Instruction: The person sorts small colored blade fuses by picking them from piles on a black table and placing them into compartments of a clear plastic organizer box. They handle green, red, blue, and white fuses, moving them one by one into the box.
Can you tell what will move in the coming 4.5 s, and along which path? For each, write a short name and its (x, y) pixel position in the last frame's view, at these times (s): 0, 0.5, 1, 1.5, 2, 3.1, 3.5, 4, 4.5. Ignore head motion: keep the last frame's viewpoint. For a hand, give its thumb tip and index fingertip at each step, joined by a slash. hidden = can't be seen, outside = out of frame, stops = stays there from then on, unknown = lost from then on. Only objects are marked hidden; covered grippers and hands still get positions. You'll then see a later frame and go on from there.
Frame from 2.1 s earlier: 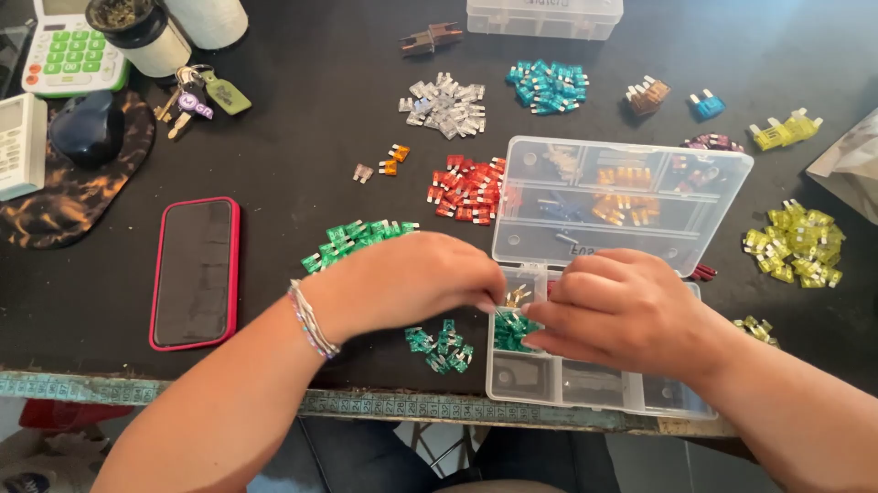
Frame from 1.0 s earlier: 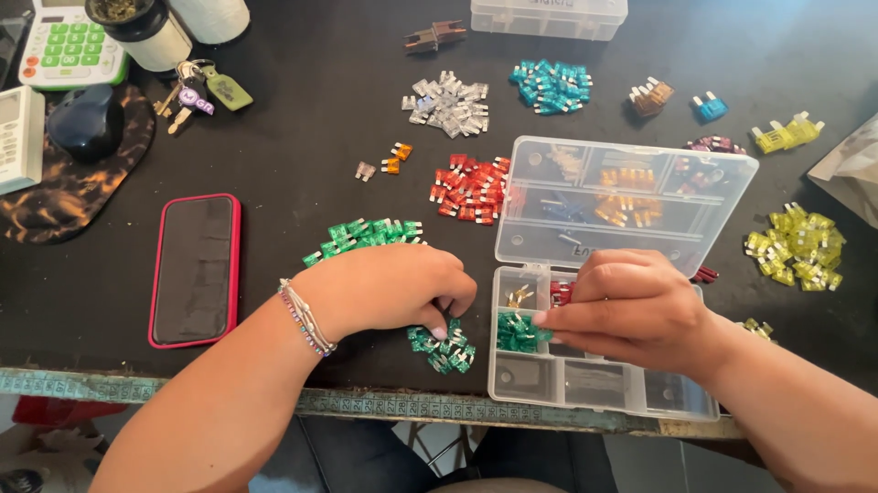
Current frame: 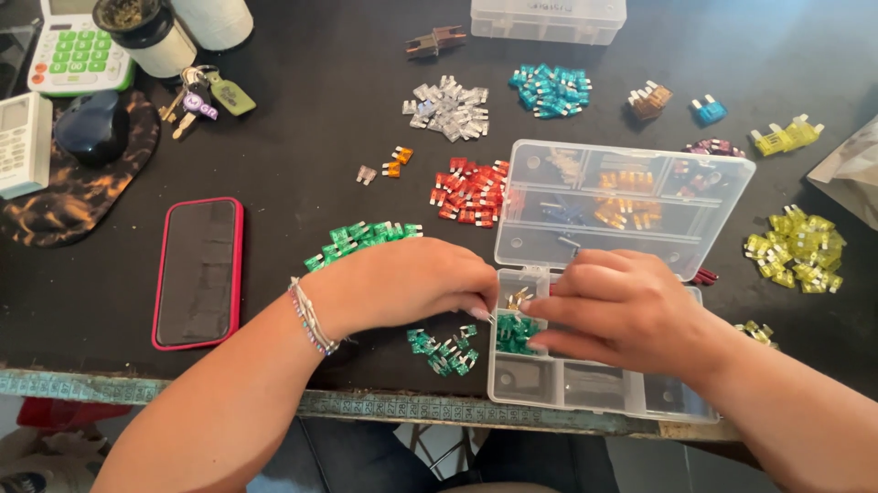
small teal-green blade fuse: hidden hidden hidden hidden (467, 328) (467, 328) (498, 316) (522, 332) hidden
small teal-green blade fuse: (468, 331) (468, 331) (468, 331) (465, 327) (506, 315) hidden hidden hidden hidden
left hand: (489, 313)/(488, 304) (534, 324)/(528, 307) (465, 344)/(472, 311) (463, 331)/(470, 314) (506, 321)/(500, 305) (457, 335)/(466, 314) (499, 319)/(487, 306) (532, 336)/(528, 327) (431, 342)/(444, 313)
right hand: (532, 333)/(534, 314) (531, 326)/(538, 323) (542, 322)/(545, 321) (537, 319)/(540, 316) (531, 322)/(537, 315) (539, 340)/(539, 325) (541, 324)/(544, 320) (536, 329)/(542, 334) (535, 341)/(545, 331)

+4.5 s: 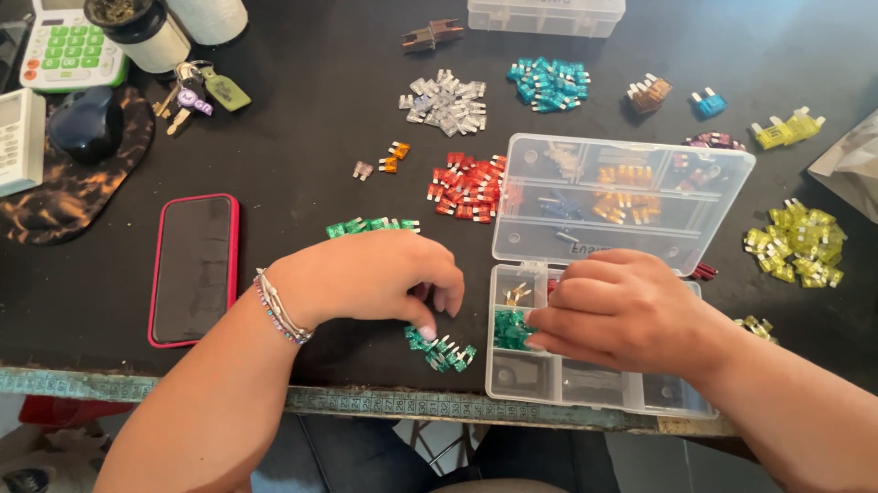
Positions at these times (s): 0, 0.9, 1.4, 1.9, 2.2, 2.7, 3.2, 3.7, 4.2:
small teal-green blade fuse: hidden hidden hidden hidden (429, 326) (463, 301) (484, 315) hidden hidden
small teal-green blade fuse: (416, 337) (481, 306) (518, 317) hidden hidden hidden hidden hidden hidden
left hand: (430, 338)/(443, 309) (479, 303)/(480, 301) (519, 327)/(518, 307) (502, 336)/(509, 302) (414, 338)/(440, 311) (456, 306)/(460, 304) (486, 305)/(499, 304) (449, 342)/(462, 326) (474, 311)/(481, 320)
right hand: (534, 336)/(545, 326) (537, 328)/(545, 319) (534, 328)/(541, 317) (539, 320)/(545, 322) (541, 320)/(544, 320) (533, 381)/(512, 331) (532, 376)/(523, 321) (526, 328)/(527, 308) (527, 331)/(527, 308)

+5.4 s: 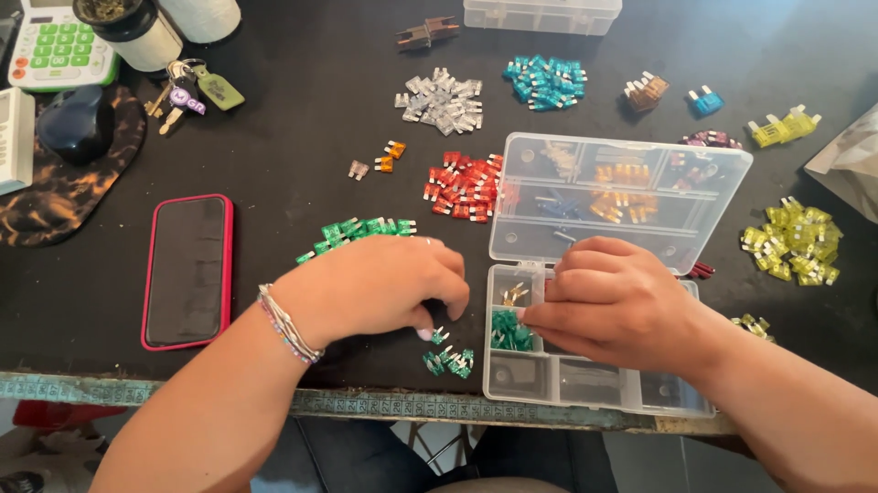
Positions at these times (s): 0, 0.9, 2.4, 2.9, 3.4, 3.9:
small teal-green blade fuse: (439, 337) (439, 337) (456, 334) (488, 308) hidden hidden
left hand: (423, 327)/(438, 322) (439, 295)/(430, 306) (450, 330)/(448, 333) (472, 298)/(472, 304) (533, 317)/(538, 308) (412, 378)/(453, 342)

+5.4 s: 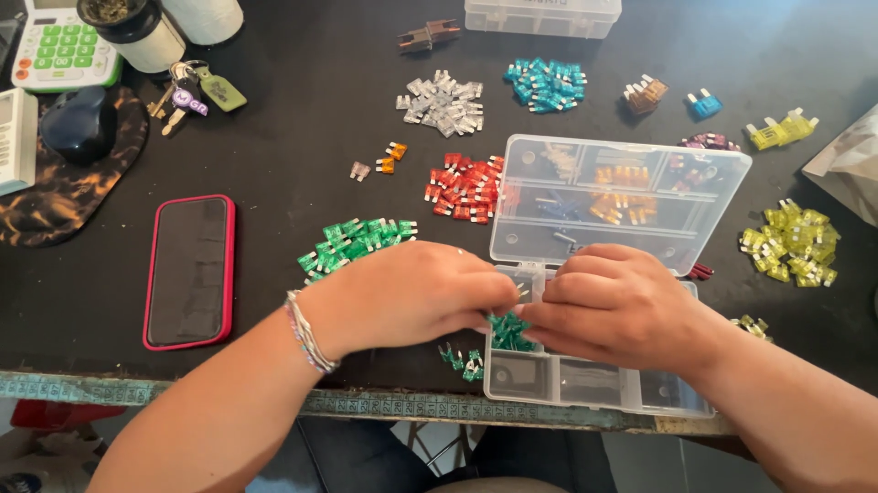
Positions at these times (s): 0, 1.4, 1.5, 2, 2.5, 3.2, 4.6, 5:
left hand: (489, 328)/(494, 309) (437, 373)/(453, 350) (442, 368)/(452, 347) (472, 369)/(484, 346) (523, 361)/(500, 325) (431, 344)/(448, 360) (514, 317)/(526, 311) (492, 361)/(490, 331)
right hand: (526, 327)/(527, 317) (524, 356)/(534, 327) (522, 357)/(533, 327) (520, 352)/(535, 326) (527, 345)/(542, 343) (528, 334)/(537, 320) (533, 346)/(545, 339) (534, 355)/(539, 318)

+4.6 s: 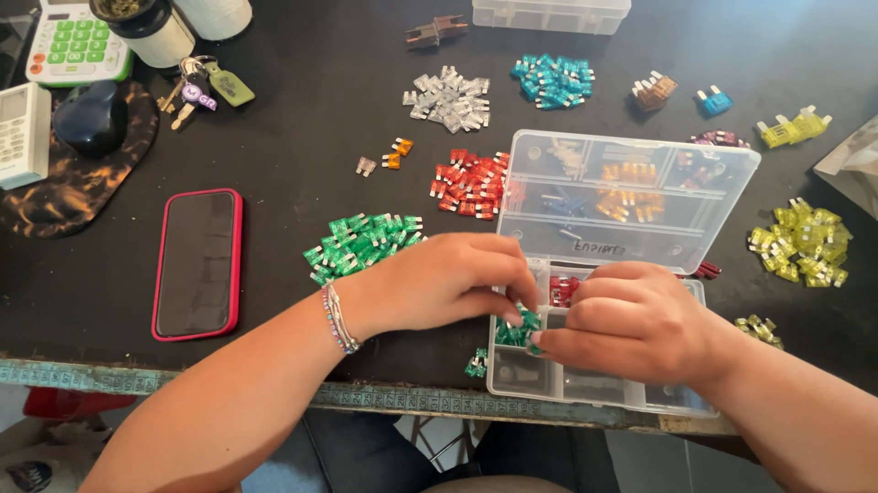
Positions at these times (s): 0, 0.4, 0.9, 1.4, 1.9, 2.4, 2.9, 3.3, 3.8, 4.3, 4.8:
small teal-green blade fuse: hidden hidden hidden hidden (476, 360) (476, 360) (481, 360) (484, 350) (507, 327) (533, 301) (550, 288)
left hand: (519, 314)/(532, 307) (497, 357)/(496, 327) (489, 363)/(505, 321) (452, 365)/(474, 358) (436, 367)/(471, 354) (451, 365)/(471, 349) (483, 368)/(475, 353) (468, 348)/(461, 356) (490, 356)/(483, 346) (513, 296)/(528, 290) (543, 286)/(546, 245)
right hand: (538, 343)/(551, 336) (539, 352)/(545, 315) (552, 394)/(531, 336) (548, 388)/(528, 331) (544, 378)/(544, 331) (542, 378)/(545, 333) (545, 373)/(555, 334) (546, 357)/(561, 323) (548, 368)/(565, 331) (547, 341)/(554, 309) (567, 296)/(567, 291)

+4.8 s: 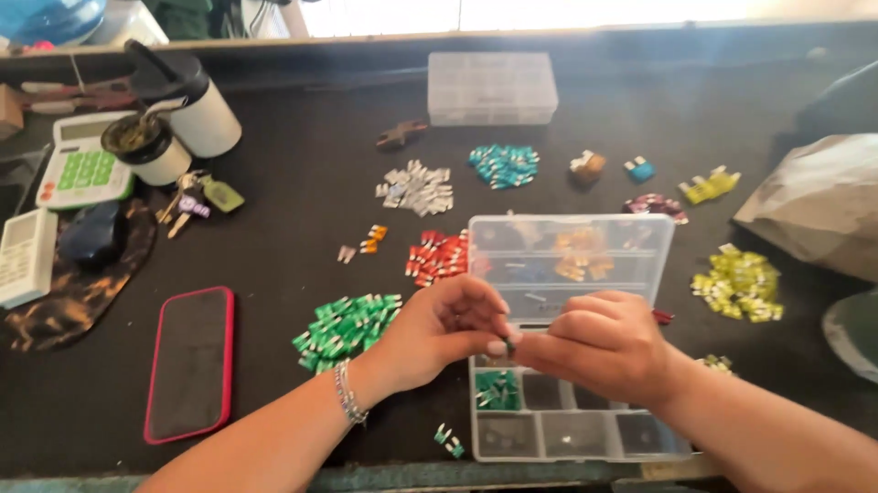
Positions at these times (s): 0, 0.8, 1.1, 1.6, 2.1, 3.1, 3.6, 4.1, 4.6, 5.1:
small teal-green blade fuse: (442, 435) (442, 435) (442, 435) (442, 435) (437, 440) (485, 392) hidden hidden hidden hidden
left hand: (506, 345)/(504, 306) (509, 359)/(509, 322) (504, 358)/(505, 318) (418, 437)/(451, 409) (435, 442)/(443, 428) (479, 384)/(481, 383) (469, 404)/(468, 393) (436, 453)/(462, 444) (432, 451)/(434, 441) (428, 443)/(441, 437)
right hand: (520, 353)/(521, 348) (515, 356)/(521, 361) (519, 359)/(525, 355) (501, 383)/(513, 377) (504, 383)/(509, 376) (496, 416)/(486, 402) (506, 382)/(500, 378) (501, 374)/(506, 369) stops

